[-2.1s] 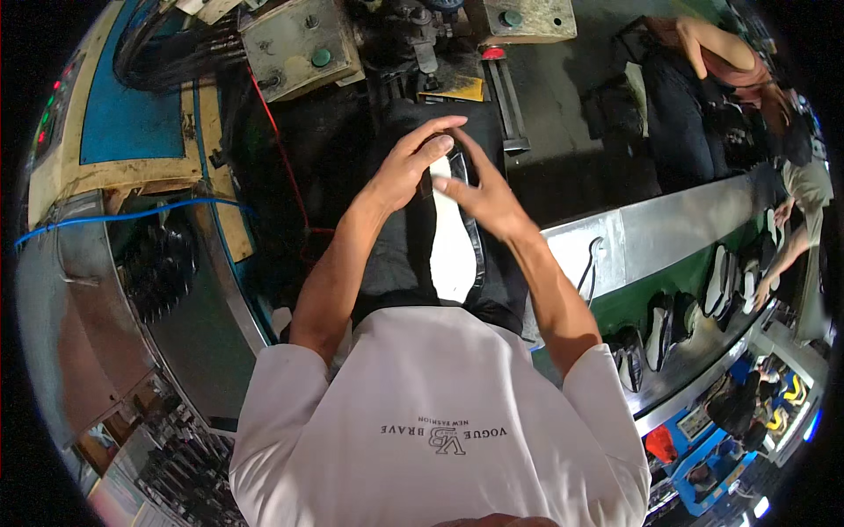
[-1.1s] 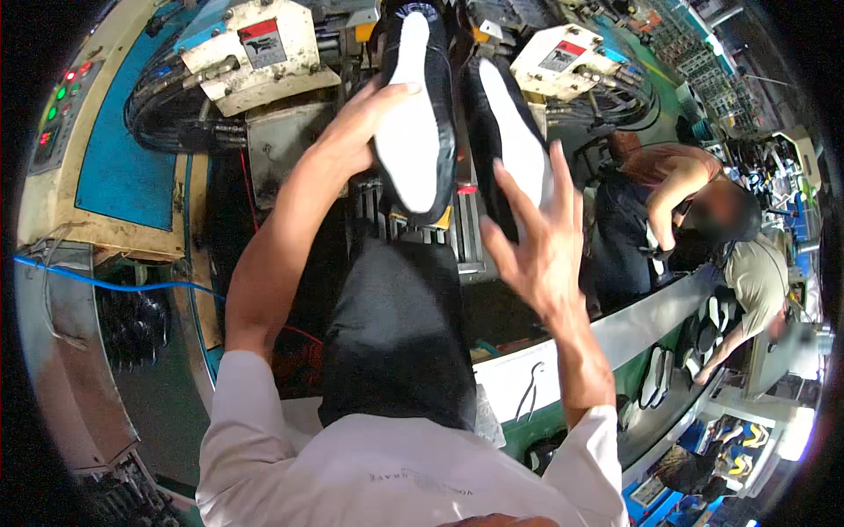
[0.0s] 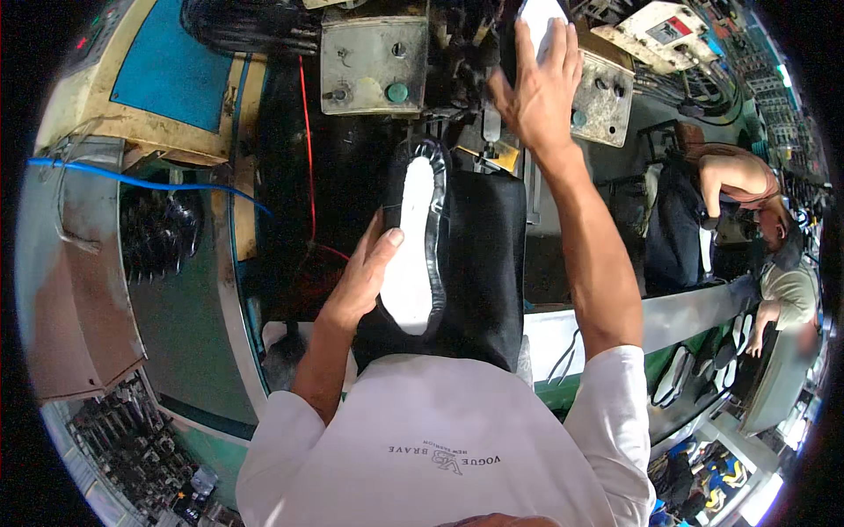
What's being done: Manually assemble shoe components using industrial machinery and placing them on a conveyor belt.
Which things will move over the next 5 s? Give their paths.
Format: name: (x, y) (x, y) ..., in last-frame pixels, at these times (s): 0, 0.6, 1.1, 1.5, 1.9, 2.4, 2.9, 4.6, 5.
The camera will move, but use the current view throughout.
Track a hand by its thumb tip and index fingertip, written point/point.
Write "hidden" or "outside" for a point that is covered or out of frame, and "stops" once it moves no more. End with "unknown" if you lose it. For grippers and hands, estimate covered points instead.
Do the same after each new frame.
black shoe with white insole: (541, 33) outside outside (554, 122) stops
black shoe with white insole: (414, 240) (441, 192) (303, 255) (176, 320) (179, 347) (181, 333) stops
black shoe with white insole: (583, 443) (583, 443) (583, 443) (583, 443) (583, 443) (583, 443) (583, 443) (543, 299) (518, 310)
left hand: (401, 231)/(401, 204) (422, 198)/(423, 191) (307, 240)/(314, 239) (206, 316)/(180, 310) (196, 326)/(182, 313) (219, 289)/(211, 281) (225, 222)/(228, 207) (494, 244)/(527, 229) (467, 231)/(504, 212)
right hand: (498, 69)/(520, 19) outside outside (547, 184)/(548, 161) (573, 218)/(574, 201) (602, 353)/(612, 345) (512, 450)/(542, 454) (494, 311)/(545, 257) (486, 321)/(526, 266)

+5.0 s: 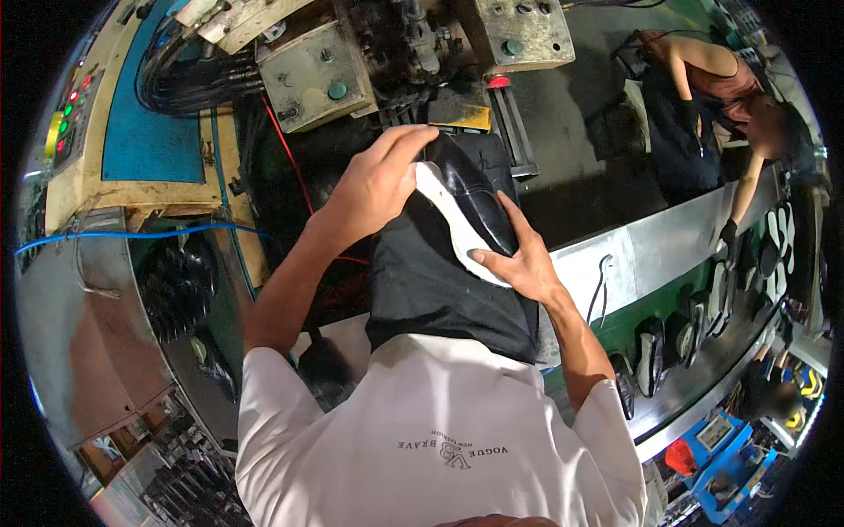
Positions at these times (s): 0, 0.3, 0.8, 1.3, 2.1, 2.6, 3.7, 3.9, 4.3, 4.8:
black shoe with white insole: (464, 211) (477, 174) (468, 211) (475, 202) (477, 247) (481, 255) (478, 257) (478, 261) (477, 261) (468, 204)
left hand: (410, 167)/(434, 134) (426, 196)/(450, 132) (481, 236)/(488, 171) (496, 228)/(503, 179) (461, 149)/(488, 156) (475, 173)/(501, 165) (494, 180)/(502, 159) (497, 174)/(511, 169) (495, 177)/(511, 167) (439, 136)/(440, 130)
right hand: (475, 258)/(504, 192) (483, 228)/(534, 159) (470, 232)/(516, 176) (475, 228)/(525, 175) (489, 156)/(461, 149) (491, 177)/(483, 167) (496, 169)/(480, 168) (503, 169)/(486, 171) (486, 193)/(491, 168) (484, 275)/(461, 233)

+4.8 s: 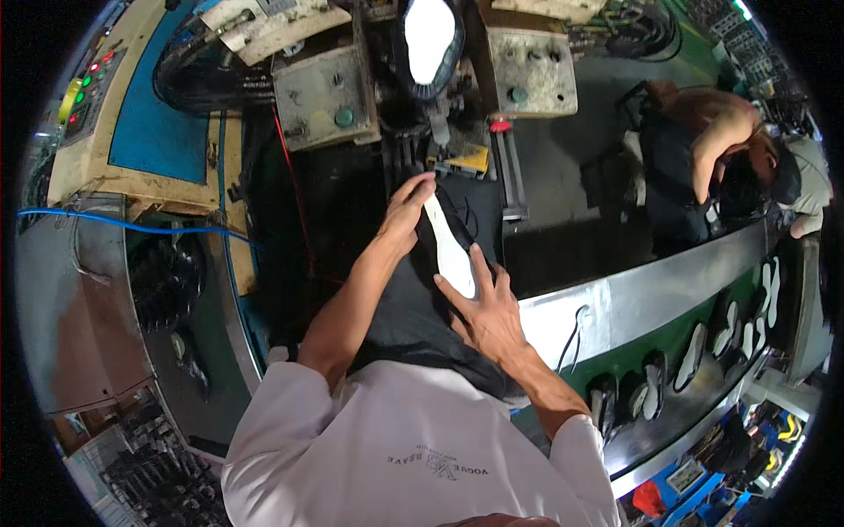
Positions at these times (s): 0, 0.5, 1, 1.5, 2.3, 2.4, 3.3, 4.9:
black shoe with white insole: (430, 42) (432, 23) (315, 163) (344, 227) (383, 179) (371, 187) (215, 372) hidden
black shoe with white insole: (451, 248) (515, 79) outside outside hidden hidden (447, 96) (447, 96)
left hand: (431, 180)/(433, 173) (420, 5)/(426, 7) (276, 184)/(305, 160) (315, 227)/(340, 219) (369, 195)/(360, 166) (360, 201)/(350, 171) (229, 379)/(208, 356) (230, 329)/(225, 311)
right hand: (458, 318)/(439, 278) (507, 176)/(501, 115) (409, 71)/(395, 22) (403, 62)/(394, 22) outside outside (533, 205)/(529, 193) (534, 453)/(557, 451)

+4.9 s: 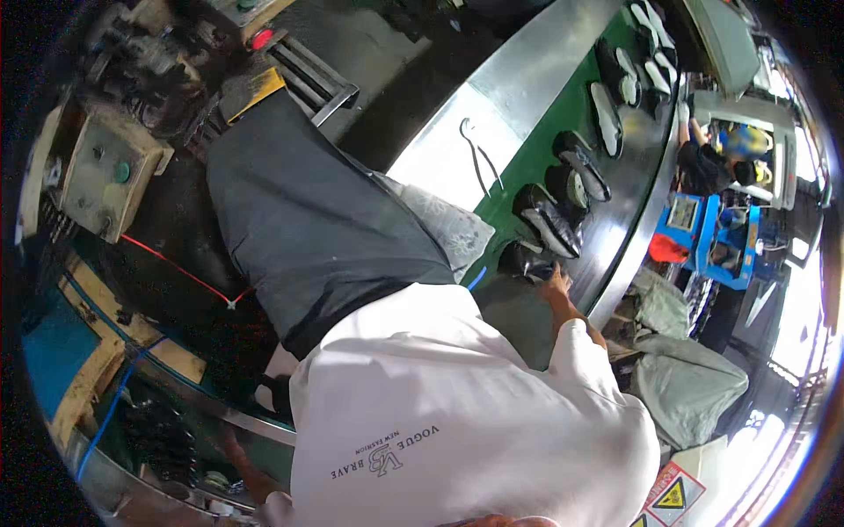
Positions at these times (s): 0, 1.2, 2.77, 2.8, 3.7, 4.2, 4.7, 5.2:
black shoe with white insole: (527, 263) (406, 176) (265, 203) (265, 204) (292, 227) (297, 228) (316, 222) (319, 224)
left hand: (224, 418)/(208, 409) (362, 119)/(364, 87) (286, 245)/(210, 172) (283, 243)/(213, 175) (199, 166)/(245, 132) (222, 154)/(252, 134) (257, 156)/(264, 124) (258, 152)/(267, 122)
right hand: (537, 279)/(555, 262) (402, 206)/(428, 151) (302, 216)/(291, 130) (301, 217)/(289, 131) (301, 209)/(305, 142) (233, 162)/(230, 147) (260, 141)/(256, 139) (263, 140)/(253, 143)

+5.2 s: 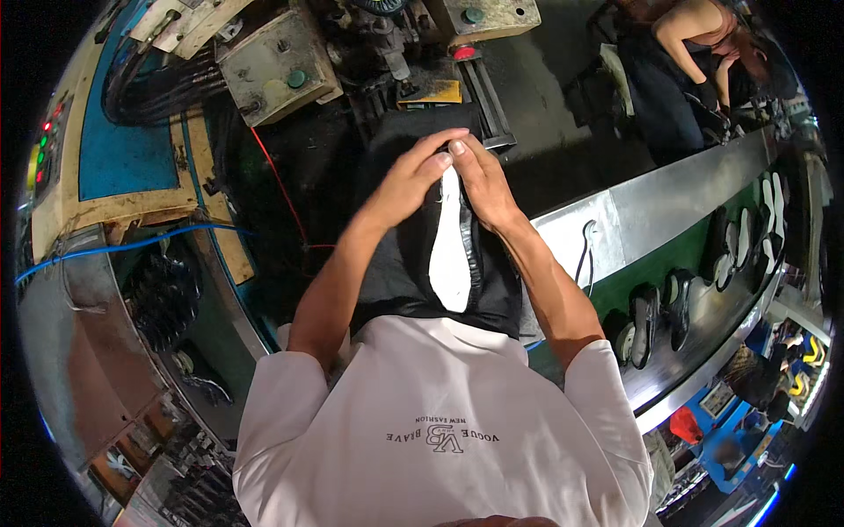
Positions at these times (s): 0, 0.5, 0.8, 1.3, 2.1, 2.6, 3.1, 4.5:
black shoe with white insole: (378, 4) (378, 4) (378, 4) (378, 4) (269, 149) (318, 119) (330, 97) (218, 370)
black shoe with white insole: (454, 237) (453, 237) (439, 215) (491, 86) outside outside hidden outside
left hand: (445, 151)/(462, 133) (458, 145)/(473, 133) (418, 131)/(428, 121) outside (246, 156)/(285, 134) (308, 140)/(299, 117) (343, 154)/(286, 111) (232, 374)/(217, 357)
right hand: (453, 144)/(440, 140) (453, 161)/(449, 134) (431, 239)/(436, 177) (494, 176)/(478, 120) (353, 7)/outside outside outside (495, 54)/(489, 46)

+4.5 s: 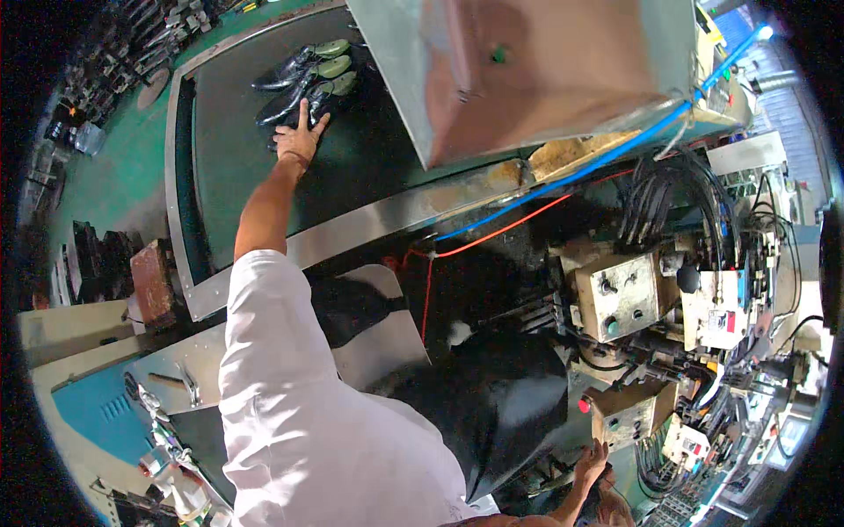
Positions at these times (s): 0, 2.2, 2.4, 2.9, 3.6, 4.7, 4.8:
black shoe with white insole: (311, 112) hidden hidden hidden (566, 336) stops
black shoe with white insole: hidden (351, 507) (371, 515) (500, 521) (552, 465) (538, 472) (539, 470)
left hand: (302, 134)/(328, 115) (495, 259)/(501, 262) (554, 414)/(556, 415) (542, 520)/(556, 524) (559, 487)/(586, 481) (588, 443)/(583, 448) (593, 440)/(584, 451)
right hand: (595, 447)/(598, 440) (349, 503)/(332, 516) (376, 514)/(351, 520) (482, 515)/(479, 517) (517, 449)/(551, 466) (565, 472)/(575, 460) (578, 474)/(580, 455)

